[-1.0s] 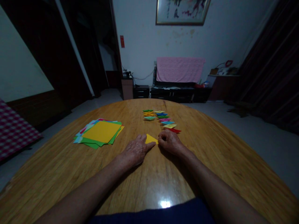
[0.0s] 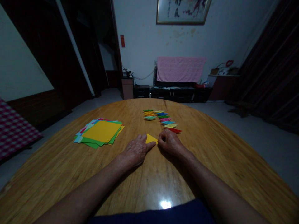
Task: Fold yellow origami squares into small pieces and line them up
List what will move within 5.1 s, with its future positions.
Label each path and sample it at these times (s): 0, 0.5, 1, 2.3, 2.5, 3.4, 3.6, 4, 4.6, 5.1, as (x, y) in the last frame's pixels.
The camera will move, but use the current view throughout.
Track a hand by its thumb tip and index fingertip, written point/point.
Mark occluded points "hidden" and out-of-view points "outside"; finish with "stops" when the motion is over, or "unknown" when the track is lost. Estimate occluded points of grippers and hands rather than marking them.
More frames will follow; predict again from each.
left hand: (145, 148)/(155, 143) (145, 148)/(156, 143) (145, 149)/(155, 142) (145, 149)/(156, 142) (145, 148)/(156, 142) (145, 148)/(156, 142) (144, 149)/(156, 142) (146, 148)/(156, 142) (149, 147)/(151, 147) (144, 146)/(143, 149)

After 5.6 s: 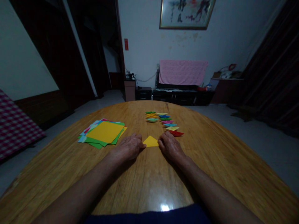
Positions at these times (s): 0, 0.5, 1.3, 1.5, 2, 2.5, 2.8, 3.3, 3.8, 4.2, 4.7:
yellow folded paper triangle: (150, 142) (150, 142) (153, 142) (153, 142) (153, 142) (149, 140) (151, 135) (155, 142) (156, 151) (157, 153) (157, 154)
right hand: (160, 140)/(160, 142) (160, 140)/(160, 142) (162, 141)/(159, 142) (165, 140)/(160, 141) (164, 145)/(162, 144) (161, 141)/(160, 142) (158, 137)/(159, 131) (156, 134)/(155, 135) (154, 143)/(152, 143) (154, 144)/(153, 145) (154, 145)/(153, 146)

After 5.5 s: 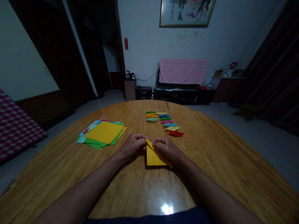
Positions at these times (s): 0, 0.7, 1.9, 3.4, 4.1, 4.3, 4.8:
yellow folded paper triangle: (154, 157) (154, 159) (154, 161) (154, 160) (151, 158) (150, 159) (148, 160)
right hand: (153, 146)/(151, 147) (150, 142)/(152, 147) (149, 144)/(152, 147) (153, 140)/(154, 144) (151, 142)/(152, 140) (150, 141)/(152, 140) (150, 141)/(151, 144)

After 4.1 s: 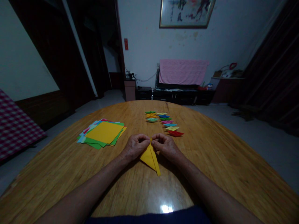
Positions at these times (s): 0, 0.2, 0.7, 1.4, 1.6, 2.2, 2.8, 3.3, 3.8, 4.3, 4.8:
yellow folded paper triangle: (150, 158) (150, 158) (147, 160) (148, 159) (148, 158) (149, 160) (147, 146) (151, 137) (152, 143) (159, 149) (160, 154)
left hand: (151, 142)/(150, 143) (151, 142)/(150, 143) (151, 142)/(148, 146) (153, 143)/(151, 146) (153, 143)/(151, 146) (151, 146)/(150, 148) (148, 137)/(149, 137) (149, 128)/(150, 132) (152, 134)/(151, 136) (156, 136)/(154, 140) (156, 138)/(153, 140)
right hand: (151, 142)/(152, 140) (150, 141)/(151, 140) (150, 141)/(150, 144) (154, 141)/(155, 145) (154, 140)/(155, 145) (152, 142)/(154, 146) (155, 142)/(150, 135) (158, 139)/(156, 140) (158, 137)/(155, 136) (158, 135)/(158, 137) (157, 141)/(157, 141)

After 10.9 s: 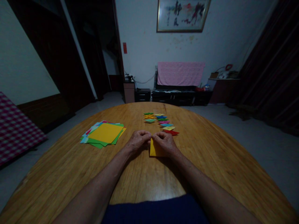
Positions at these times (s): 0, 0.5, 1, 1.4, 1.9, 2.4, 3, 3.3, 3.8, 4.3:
yellow folded paper triangle: (155, 149) (154, 147) (155, 149) (153, 149) (154, 145) (152, 145) (152, 139) stops
left hand: (153, 136)/(151, 138) (151, 135)/(150, 137) (152, 137)/(150, 139) (148, 138)/(147, 139) (146, 133)/(146, 134) unknown
right hand: (153, 135)/(153, 140) (152, 136)/(153, 140) (151, 138)/(153, 142) (152, 140)/(151, 145) (153, 136)/(144, 145) (153, 136)/(145, 142) (151, 136)/(151, 134) (151, 136)/(151, 134) (152, 135)/(153, 132) (151, 139)/(150, 132)

